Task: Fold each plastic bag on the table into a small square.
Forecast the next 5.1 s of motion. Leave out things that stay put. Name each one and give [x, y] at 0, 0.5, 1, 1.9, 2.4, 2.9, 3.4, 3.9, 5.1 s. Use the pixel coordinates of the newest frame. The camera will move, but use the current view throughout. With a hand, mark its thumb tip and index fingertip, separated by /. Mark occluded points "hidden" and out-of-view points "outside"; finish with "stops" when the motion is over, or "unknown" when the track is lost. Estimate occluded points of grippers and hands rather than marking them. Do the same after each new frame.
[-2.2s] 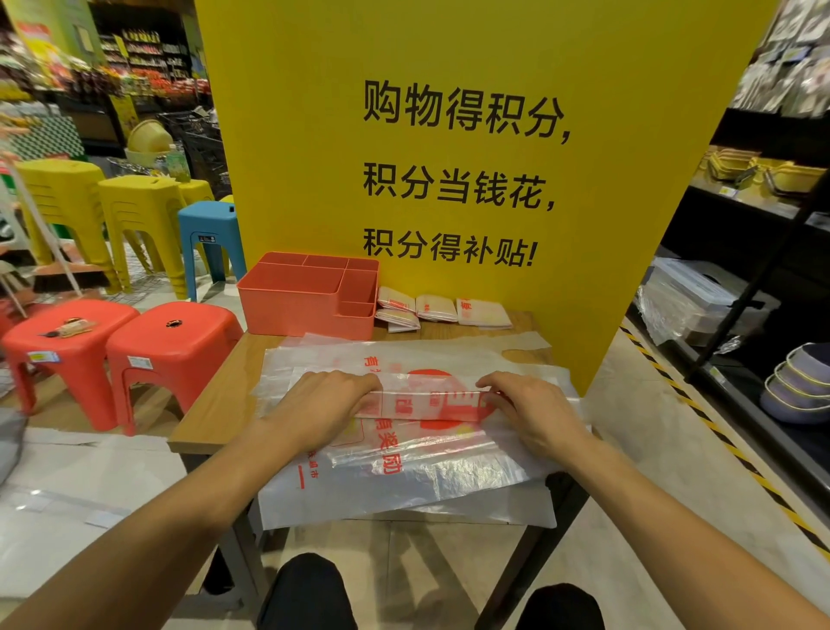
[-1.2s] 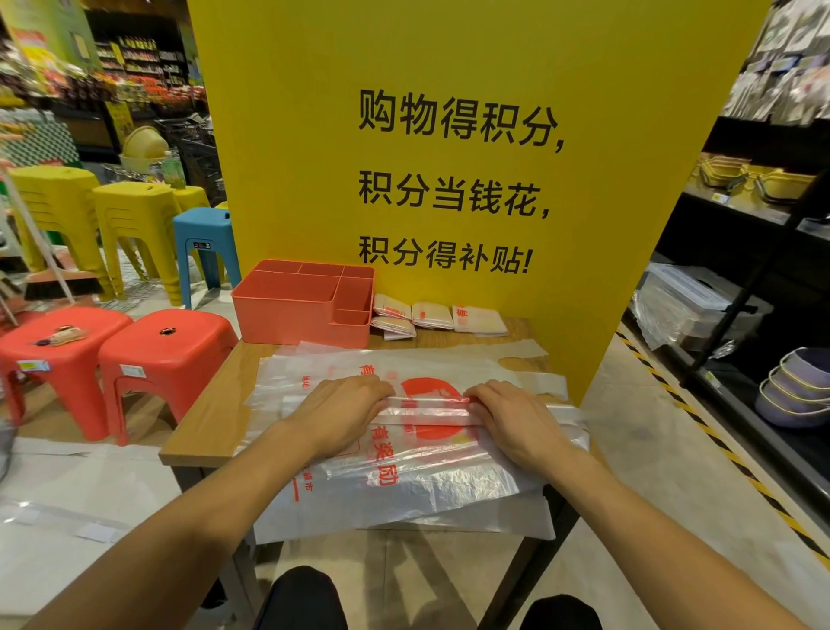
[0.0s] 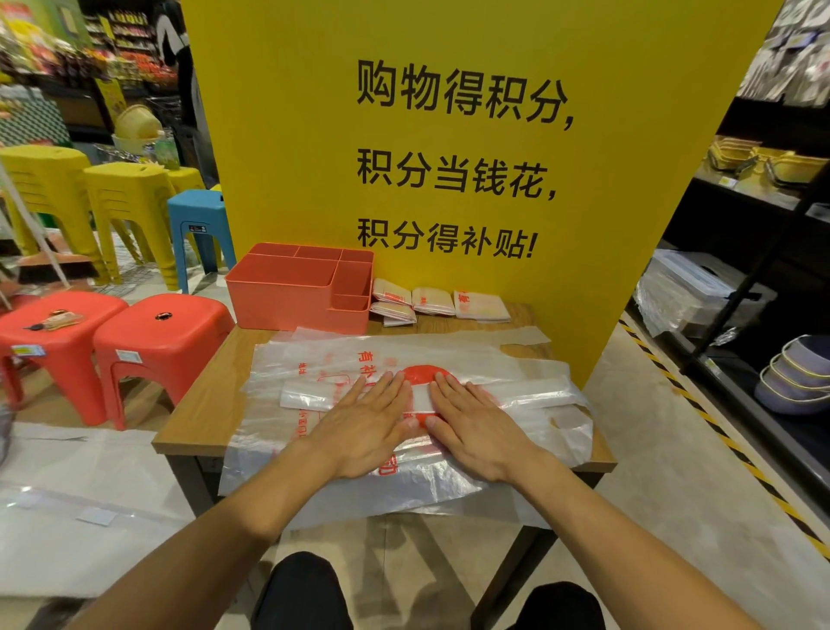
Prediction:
translucent plastic bag with red print: [421, 399] [397, 397] [390, 389] [394, 394] [371, 358] [434, 353] [503, 399] [498, 410] [473, 410]
left hand: [411, 420]/[408, 380] [333, 401]/[334, 366] [287, 388]/[292, 359] [362, 408]/[380, 388] [449, 361]/[466, 355] [466, 361]/[463, 357] [509, 406]/[506, 394] [497, 439]/[505, 435] [462, 467]/[478, 467]
right hand: [433, 417]/[432, 378] [458, 414]/[458, 378] [517, 400]/[522, 374] [538, 415]/[550, 398] [531, 394]/[536, 393] [531, 411]/[520, 431] [547, 466]/[535, 486] [507, 457]/[492, 468] [498, 488]/[489, 475]

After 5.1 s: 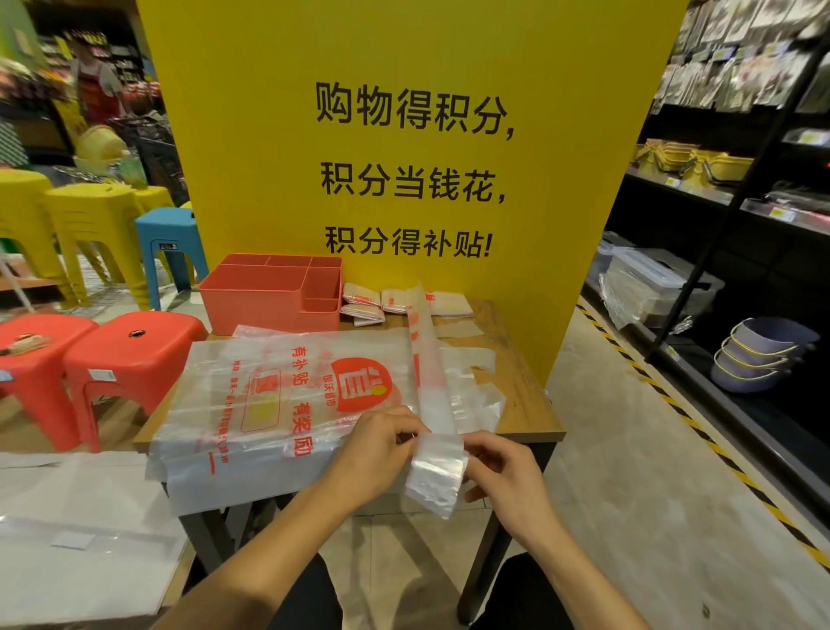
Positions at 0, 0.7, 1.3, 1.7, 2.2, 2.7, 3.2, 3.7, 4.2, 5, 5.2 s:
translucent plastic bag with red print: [432, 390] [430, 377] [427, 384] [432, 388] [431, 385] [425, 387] [428, 392] [425, 396] [422, 385] [417, 379] [419, 375]
left hand: [426, 443]/[439, 440] [433, 433]/[436, 449] [426, 437]/[426, 446] [428, 457]/[422, 446] [429, 440]/[428, 448] [423, 439]/[407, 435] [422, 433]/[410, 420] [415, 443]/[421, 435] [400, 431]/[415, 423] [411, 437]/[420, 418] [413, 423]/[410, 433]
right hand: [456, 456]/[447, 444] [449, 434]/[447, 461] [439, 450]/[447, 460] [451, 446]/[459, 439] [453, 431]/[446, 410] [444, 443]/[436, 446] [444, 443]/[450, 425] [447, 445]/[445, 417] [441, 439]/[429, 419] [422, 431]/[414, 419] [428, 418]/[435, 426]

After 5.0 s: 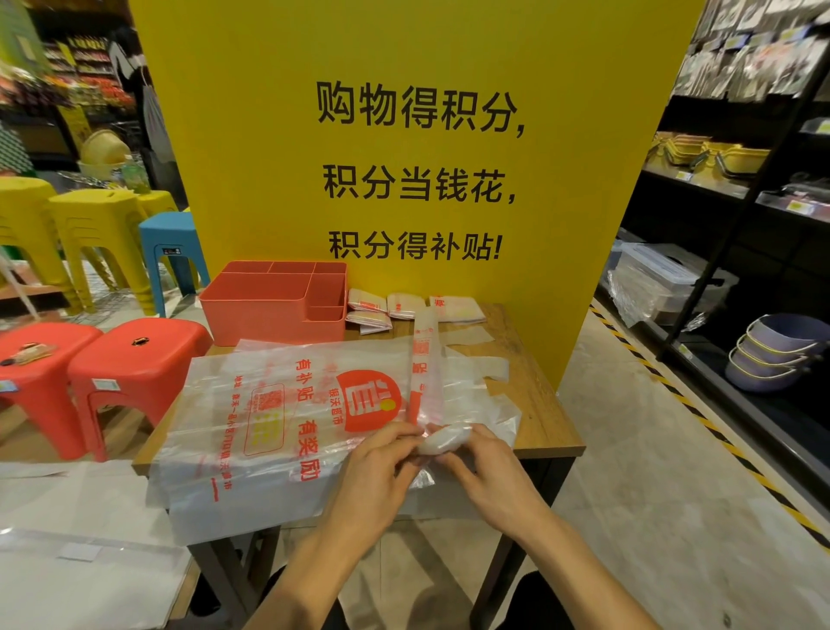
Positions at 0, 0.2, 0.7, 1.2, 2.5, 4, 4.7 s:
translucent plastic bag with red print: [428, 394] [430, 390] [421, 386] [422, 389] [412, 383] [416, 378] [417, 366]
left hand: [423, 455]/[432, 435] [425, 441]/[422, 451] [421, 423]/[415, 445] [418, 414]/[406, 445] [400, 401]/[412, 387] [411, 419]/[404, 412] [415, 387]/[401, 387]
right hand: [435, 450]/[426, 437] [441, 435]/[448, 444] [438, 421]/[445, 432] [433, 408]/[435, 415] [426, 421]/[432, 386] [421, 393]/[424, 391] [426, 379]/[431, 369]

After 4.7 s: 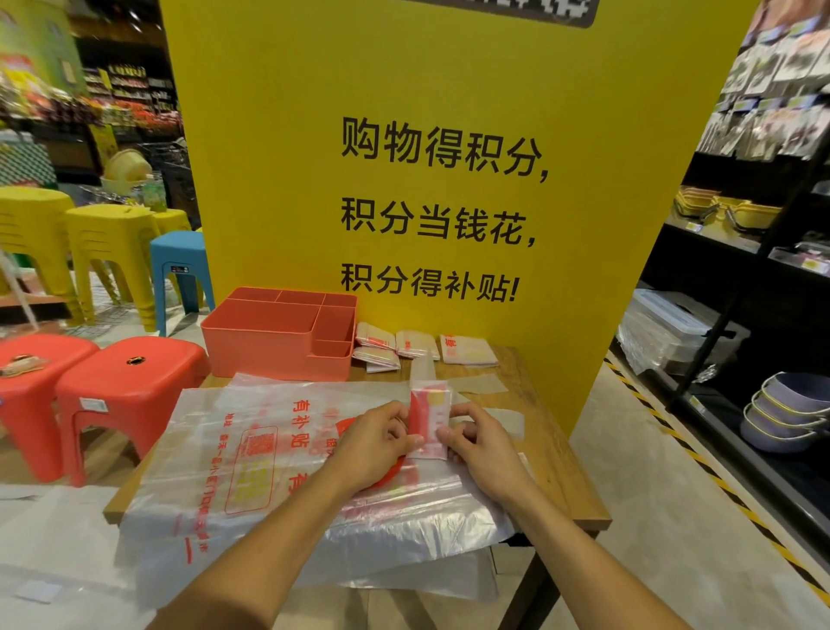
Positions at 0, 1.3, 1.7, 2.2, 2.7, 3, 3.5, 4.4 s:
translucent plastic bag with red print: [428, 414] [427, 427] [433, 426] [423, 399] [415, 404] [415, 406] [413, 408] [423, 389]
left hand: [424, 438]/[409, 438] [416, 453]/[433, 432] [434, 436]/[432, 429] [418, 418]/[418, 398] [413, 399]/[403, 402] [407, 394]/[410, 390] [410, 395]/[410, 394] [372, 429]/[359, 416]
right hand: [437, 430]/[442, 419] [436, 465]/[431, 417] [435, 439]/[432, 431] [431, 412]/[436, 409] [430, 395]/[421, 399] [445, 412]/[423, 413] [429, 419]/[422, 402] [425, 414]/[432, 399]

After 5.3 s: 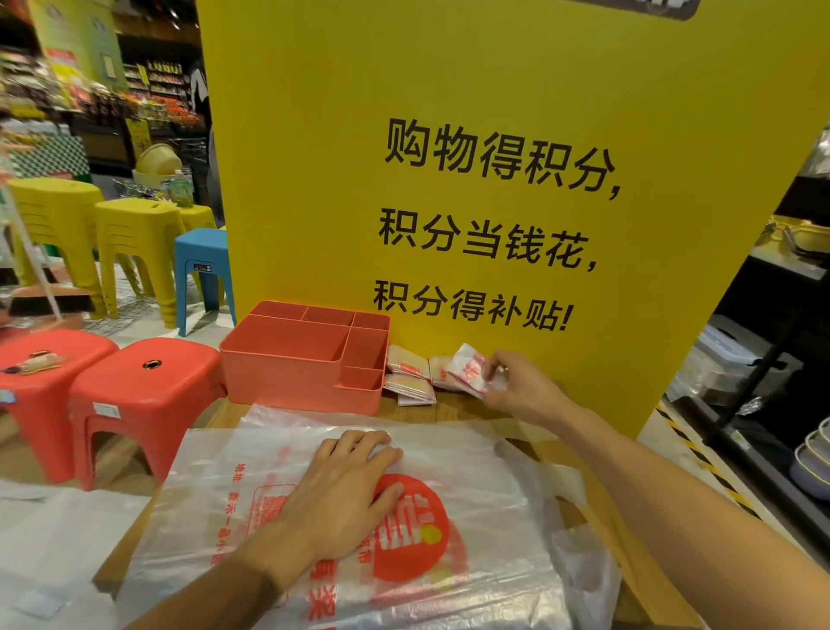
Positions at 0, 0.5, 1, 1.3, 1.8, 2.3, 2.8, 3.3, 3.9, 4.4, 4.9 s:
translucent plastic bag with red print: [472, 370] [458, 392] [453, 401] [459, 397] [468, 404] stops
translucent plastic bag with red print: [363, 533] [363, 533] [363, 533] [363, 533] [363, 533] [363, 533] [368, 537] [365, 531] [367, 518] [362, 527] [369, 508]
left hand: [400, 480]/[402, 446] [402, 479]/[402, 444] [403, 479]/[405, 443] [402, 483]/[406, 448] [414, 486]/[404, 449] outside/[378, 594] outside/[351, 612] [238, 614]/[240, 595] [267, 584]/[284, 538] [296, 620]/[311, 582] [273, 556]/[280, 533]
right hand: [479, 395]/[483, 377] [475, 415]/[469, 387] [474, 412]/[468, 402] [478, 408]/[476, 390] outside/[456, 533] outside/[464, 561] [537, 614]/[526, 606] [565, 595]/[570, 605] [440, 627]/[443, 540] [448, 595]/[447, 557] [481, 527]/[492, 528]

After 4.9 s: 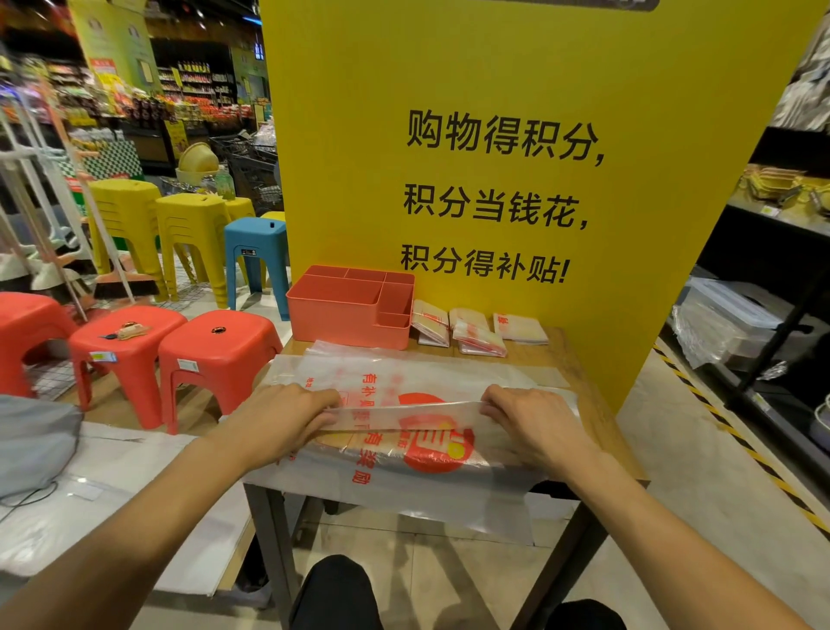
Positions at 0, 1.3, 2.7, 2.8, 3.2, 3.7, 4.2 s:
translucent plastic bag with red print: [402, 400] [406, 402] [411, 404] [417, 404] [416, 402] [407, 383] [404, 396]
left hand: [341, 412]/[343, 406] [358, 405]/[365, 397] [365, 408]/[371, 375] [365, 408]/[371, 376] [377, 417]/[374, 378] [338, 394]/[367, 366] [331, 400]/[359, 375]
right hand: [482, 404]/[491, 409] [457, 405]/[458, 385] [447, 411]/[461, 379] [470, 410]/[483, 378] [514, 406]/[522, 379] [551, 388]/[547, 381] [490, 401]/[489, 376]

